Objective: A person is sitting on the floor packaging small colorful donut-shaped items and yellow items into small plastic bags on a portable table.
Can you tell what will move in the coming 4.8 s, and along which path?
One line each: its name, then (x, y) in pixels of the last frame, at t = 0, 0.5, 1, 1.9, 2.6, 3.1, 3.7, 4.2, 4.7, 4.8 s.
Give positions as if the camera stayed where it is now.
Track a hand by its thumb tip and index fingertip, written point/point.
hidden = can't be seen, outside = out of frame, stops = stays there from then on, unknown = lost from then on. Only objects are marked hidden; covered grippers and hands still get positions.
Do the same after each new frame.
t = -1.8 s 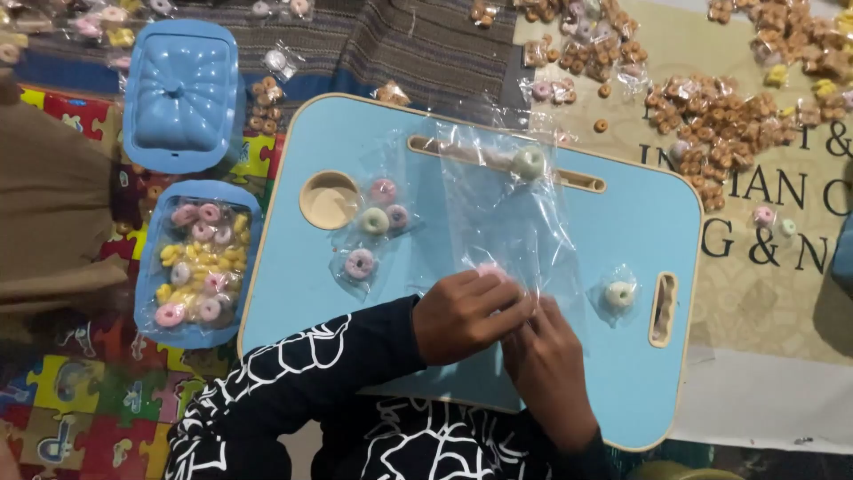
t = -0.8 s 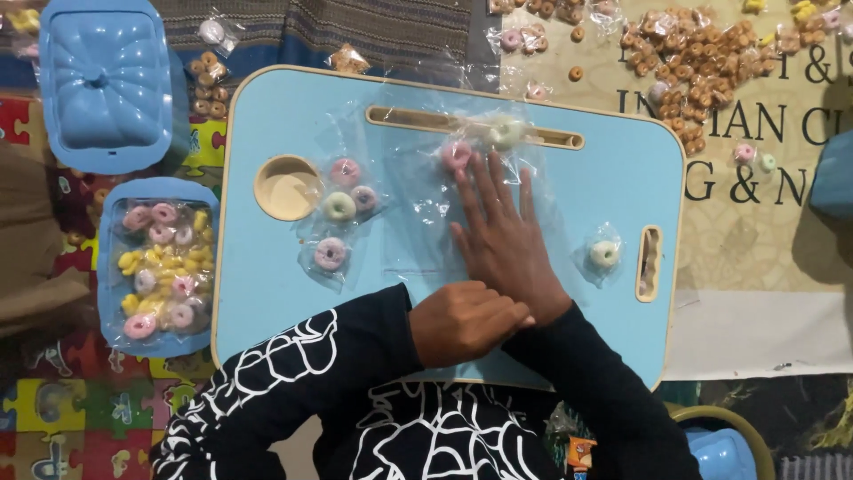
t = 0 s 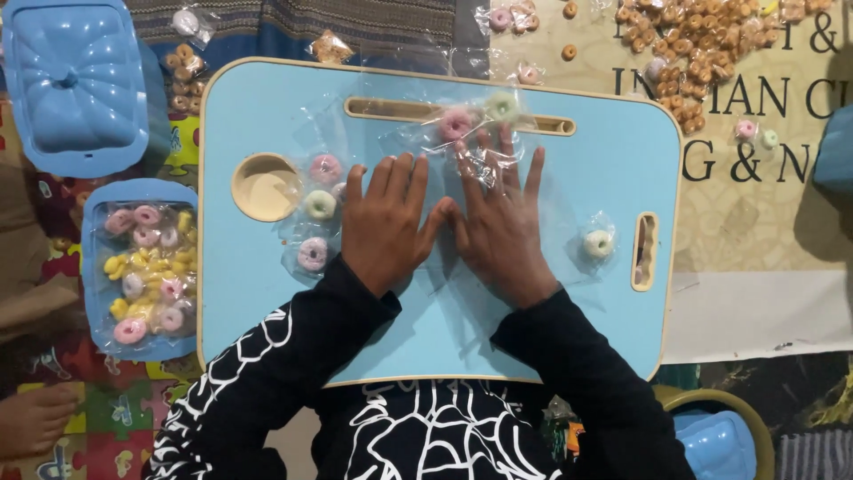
clear plastic bag: (490, 207) (504, 213) (494, 219) (473, 221) (458, 214) (473, 222) (475, 225) stops
wrapped pink donut: (456, 124) (458, 135) (458, 135) (458, 135) (458, 135) (417, 159) (426, 155) (429, 156) (412, 155) (412, 155)
wrapped pale green donut: (598, 243) (598, 243) (600, 244) (511, 309) (478, 227) (467, 215) (447, 211) (444, 215) (437, 200) (435, 196)
left hand: (454, 200)/(424, 158) (433, 183)/(428, 136) (501, 271)/(479, 249) (508, 283)/(497, 281) (503, 296)/(508, 291) (410, 178)/(399, 158) (410, 187)/(413, 167) (403, 190)/(424, 160) (419, 190)/(433, 166) (423, 187)/(429, 160)
right hand: (441, 198)/(458, 143) (469, 321)/(486, 249) (592, 282)/(606, 241) (524, 336)/(519, 315) (501, 298)/(480, 246) (471, 268)/(467, 223) (453, 261)/(444, 215) (442, 281)/(447, 221) (424, 258)/(440, 197) (423, 255)/(444, 192)

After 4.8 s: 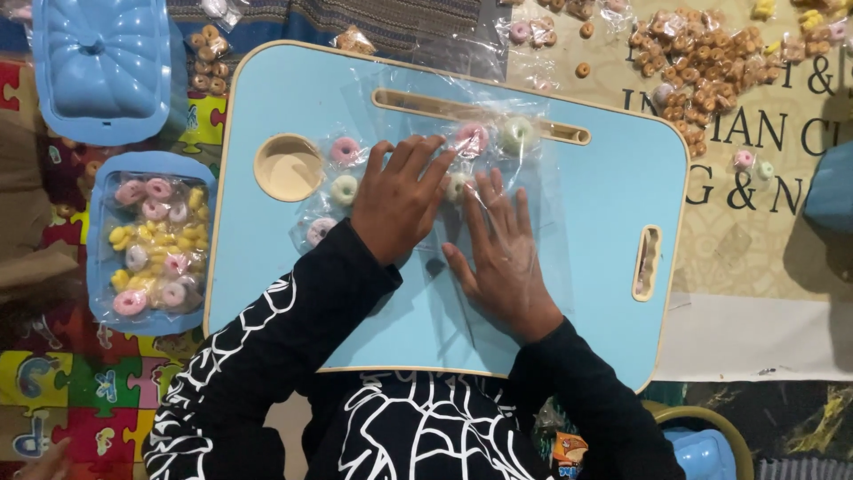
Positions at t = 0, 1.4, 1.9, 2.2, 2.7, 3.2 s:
clear plastic bag: (496, 220) (490, 207) (479, 195) (468, 188) (472, 189) (480, 219)
wrapped pale green donut: (457, 187) (440, 167) (409, 153) (395, 143) (408, 136) (423, 129)
left hand: (445, 178)/(453, 151) (514, 280)/(501, 276) (518, 287)/(501, 282) (507, 286)/(498, 280) (437, 162)/(432, 122) (433, 167)/(450, 121)
right hand: (440, 244)/(466, 183) (447, 227)/(449, 181) (448, 208)/(422, 166) (446, 210)/(416, 169) (449, 223)/(421, 174) (485, 336)/(463, 279)

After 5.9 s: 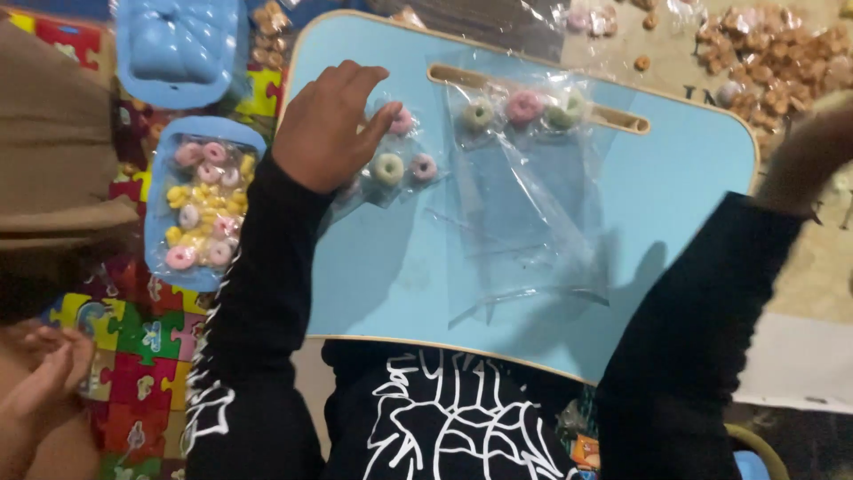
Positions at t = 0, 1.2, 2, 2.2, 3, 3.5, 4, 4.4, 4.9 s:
clear plastic bag: (526, 193) (526, 193) (528, 236) (523, 232) (524, 232) (538, 209) (524, 231) stops
wrapped pale green donut: (388, 168) (535, 346) (543, 296) (537, 258) (564, 195) (578, 181) (565, 201) stops
left hand: (396, 118)/(380, 85) (533, 304)/(516, 288) (522, 286)/(522, 265) (525, 292)/(533, 267) (548, 280)/(552, 247) (514, 219)/(519, 191) (513, 220)/(515, 191) (514, 223)/(514, 193) (444, 177)/(442, 140)
right hand: (838, 63)/(813, 74) (578, 309)/(574, 296) (520, 328)/(532, 302) (512, 322)/(526, 298) (504, 276)/(518, 234) (496, 253)/(540, 211) (492, 284)/(532, 237) (485, 290)/(532, 232) (592, 422)/(622, 300)

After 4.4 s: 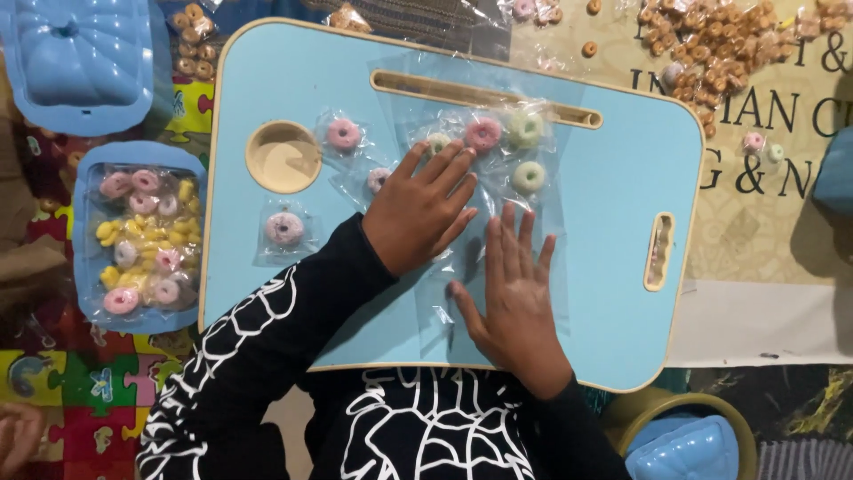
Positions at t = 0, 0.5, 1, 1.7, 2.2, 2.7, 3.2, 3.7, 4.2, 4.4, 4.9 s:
clear plastic bag: (493, 207) (493, 207) (493, 207) (493, 207) (493, 207) (493, 207) (493, 207) (493, 207) (474, 233) (474, 238) (478, 226)
wrapped lilac donut: (378, 180) (371, 168) (365, 158) (512, 285) (564, 244) (533, 251) (576, 227) (569, 324) (498, 353) (508, 320) (477, 224)
left hand: (474, 208)/(471, 175) (388, 173)/(380, 131) (357, 171)/(356, 105) (495, 295)/(526, 244) (418, 191)/(412, 171) (393, 202)/(403, 189) (417, 199)/(409, 170) (476, 292)/(470, 280) (472, 300)/(465, 293) (479, 289)/(477, 283) (502, 302)/(501, 294)
right hand: (452, 283)/(494, 216) (575, 407)/(593, 280) (635, 218)/(660, 199) (517, 287)/(516, 275) (575, 240)/(568, 239) (548, 238)/(538, 240) (587, 221)/(584, 220) (582, 322)/(598, 305) (537, 351)/(510, 339) (537, 353)/(522, 314) (489, 288)/(504, 225)

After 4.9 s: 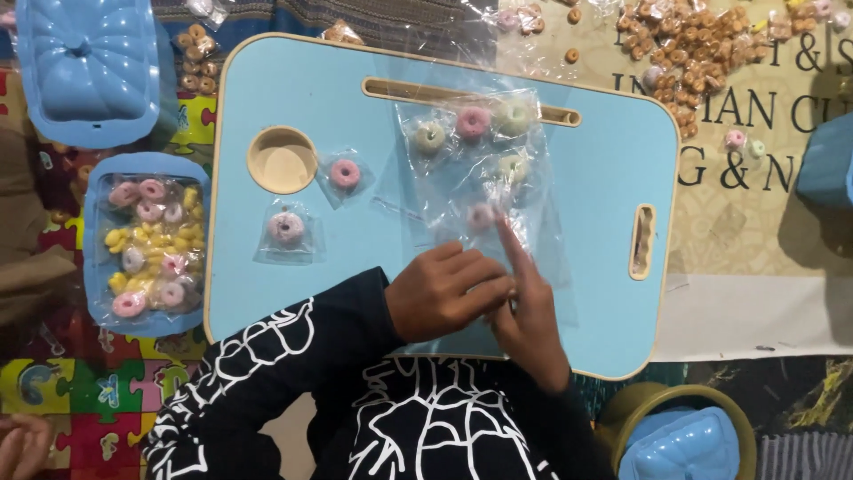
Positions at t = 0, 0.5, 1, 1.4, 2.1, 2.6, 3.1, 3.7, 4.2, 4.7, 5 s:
wrapped lilac donut: (481, 216) (476, 201) (480, 184) (477, 194) (483, 186) (483, 186) (483, 186) (483, 186) (483, 186) (483, 186) hidden
wrapped pink donut: (344, 173) (344, 173) (344, 173) (344, 173) (344, 173) (344, 173) (517, 297) (525, 299) (470, 202) (471, 201) (449, 203)
left hand: (508, 288)/(506, 281) (477, 223)/(479, 183) (459, 209)/(456, 150) (456, 206)/(455, 151) (461, 215)/(458, 153) (373, 185)/(356, 138) (523, 317)/(529, 251) (504, 274)/(505, 266) (501, 289)/(509, 272) (488, 287)/(491, 270) (467, 251)/(444, 184)
right hand: (494, 278)/(507, 217) (482, 228)/(486, 197) (465, 216)/(493, 175) (477, 228)/(479, 187) (479, 292)/(497, 231) (563, 327)/(547, 289) (518, 307)/(524, 277) (529, 313)/(548, 297) (474, 245)/(446, 214) (479, 239)/(476, 205) (462, 250)/(454, 207)

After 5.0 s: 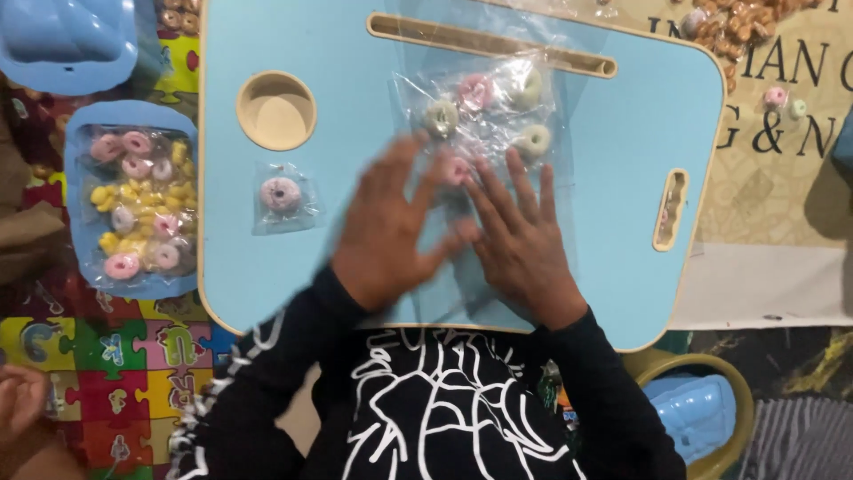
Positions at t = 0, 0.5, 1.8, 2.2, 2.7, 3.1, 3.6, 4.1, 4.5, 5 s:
clear plastic bag: (486, 173) (483, 177) (479, 179) (481, 179) (481, 179) (481, 179) (481, 179) (481, 179) (472, 177) (478, 195)
wrapped pink donut: (456, 171) (453, 167) (437, 171) (440, 157) (439, 155) (435, 168) stops
wrapped lilac donut: (280, 195) (280, 195) (280, 195) (280, 195) (280, 195) (280, 195) (307, 221) (503, 274) (504, 334) (487, 248)
left hand: (475, 230)/(451, 151) (462, 196)/(477, 143) (443, 201)/(442, 173) (439, 197)/(427, 198) (430, 187)/(440, 158) (366, 150)/(371, 132) (329, 246)/(293, 195) (482, 321)/(479, 259) (454, 281)/(460, 275) (474, 289)/(477, 280)
right hand: (468, 226)/(462, 176) (465, 220)/(455, 170) (455, 220)/(467, 162) (453, 220)/(448, 168) (450, 225)/(467, 160) (466, 344)/(470, 293) (451, 341)/(453, 326) (520, 325)/(508, 284) (539, 355)/(507, 332) (518, 308)/(520, 261)

